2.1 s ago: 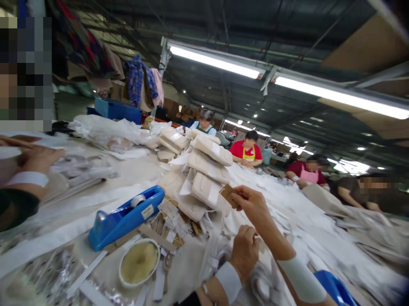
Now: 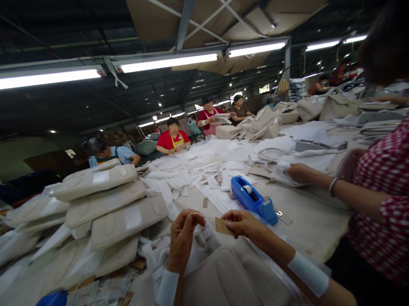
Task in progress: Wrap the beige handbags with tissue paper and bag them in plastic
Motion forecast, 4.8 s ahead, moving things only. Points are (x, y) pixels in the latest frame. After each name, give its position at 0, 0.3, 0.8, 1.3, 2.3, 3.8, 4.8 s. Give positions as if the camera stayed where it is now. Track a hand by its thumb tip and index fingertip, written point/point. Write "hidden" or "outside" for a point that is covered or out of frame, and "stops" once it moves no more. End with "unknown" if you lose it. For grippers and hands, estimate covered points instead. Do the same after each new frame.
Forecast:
brown paper hang tag: (223, 226) (208, 222) (211, 220) hidden hidden hidden hidden
beige handbag with wrapped handles: (217, 281) (214, 276) (206, 275) (209, 274) (207, 281) (207, 276) (194, 259)
left hand: (192, 215)/(200, 218) (200, 219)/(207, 222) (191, 215)/(195, 215) (193, 216)/(194, 214) (182, 232)/(188, 231) (175, 222)/(174, 220) (169, 221)/(162, 217)
right hand: (225, 225)/(223, 221) (212, 244)/(200, 205) (209, 231)/(199, 219) (198, 213)/(205, 222) (185, 198)/(190, 200) (183, 206)/(181, 209) (177, 224)/(184, 219)

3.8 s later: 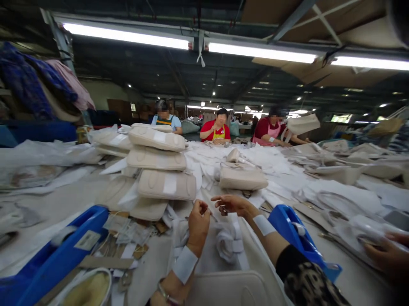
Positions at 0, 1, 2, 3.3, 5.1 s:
beige handbag with wrapped handles: (227, 289) (215, 260) (228, 287) (223, 303) outside
left hand: (208, 211)/(207, 208) (202, 206)/(195, 197) (212, 218)/(219, 209) (210, 215)/(216, 212) (229, 229)/(240, 223)
right hand: (219, 199)/(213, 201) (209, 214)/(215, 213) (231, 201)/(226, 204) (250, 228)/(255, 220) outside/(312, 286)

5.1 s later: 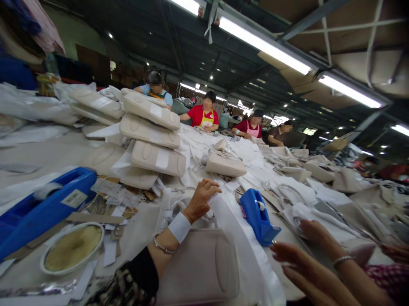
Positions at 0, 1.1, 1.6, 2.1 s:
white tissue paper strip: (240, 238) (225, 205) (240, 211) (251, 216)
left hand: (214, 199)/(224, 195) (218, 194)/(220, 180) (201, 188)/(200, 194) (205, 194)/(198, 197)
right hand: (271, 257)/(265, 233) (237, 205)/(230, 192) unknown

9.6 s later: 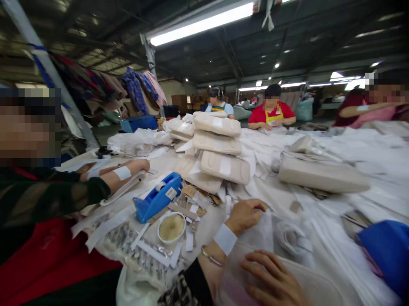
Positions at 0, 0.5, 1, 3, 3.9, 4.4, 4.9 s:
white tissue paper strip: (256, 251) (264, 294) outside outside outside outside outside
left hand: (259, 215)/(267, 213) (269, 226)/(268, 218) (264, 213)/(268, 213) (266, 289)/(278, 271) (271, 298)/(277, 278) (269, 300)/(280, 288) outside/(275, 288)
right hand: (254, 302)/(247, 296) outside (275, 298)/(252, 269) outside unknown

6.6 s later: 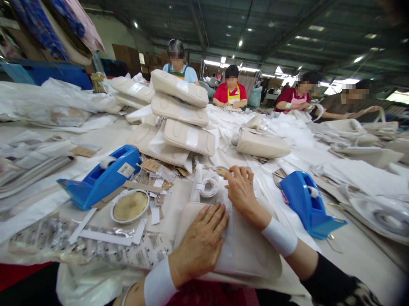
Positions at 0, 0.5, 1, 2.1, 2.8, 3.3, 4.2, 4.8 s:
white tissue paper strip: (231, 223) (227, 225) (229, 223) (229, 226) (228, 230) (229, 226) (230, 220) (231, 220)
left hand: (226, 241)/(233, 217) (219, 235)/(235, 216) (221, 233)/(235, 216) (223, 241)/(233, 218) (227, 240)/(232, 217) (220, 239)/(234, 217) (223, 233)/(238, 217) (225, 234)/(238, 217)
right hand: (233, 181)/(227, 179) (339, 197)/(335, 202) (340, 204)/(341, 202) (243, 198)/(246, 206) (226, 194)/(229, 195) (226, 177)/(227, 172) (335, 202)/(332, 200) (345, 233)/(338, 233)

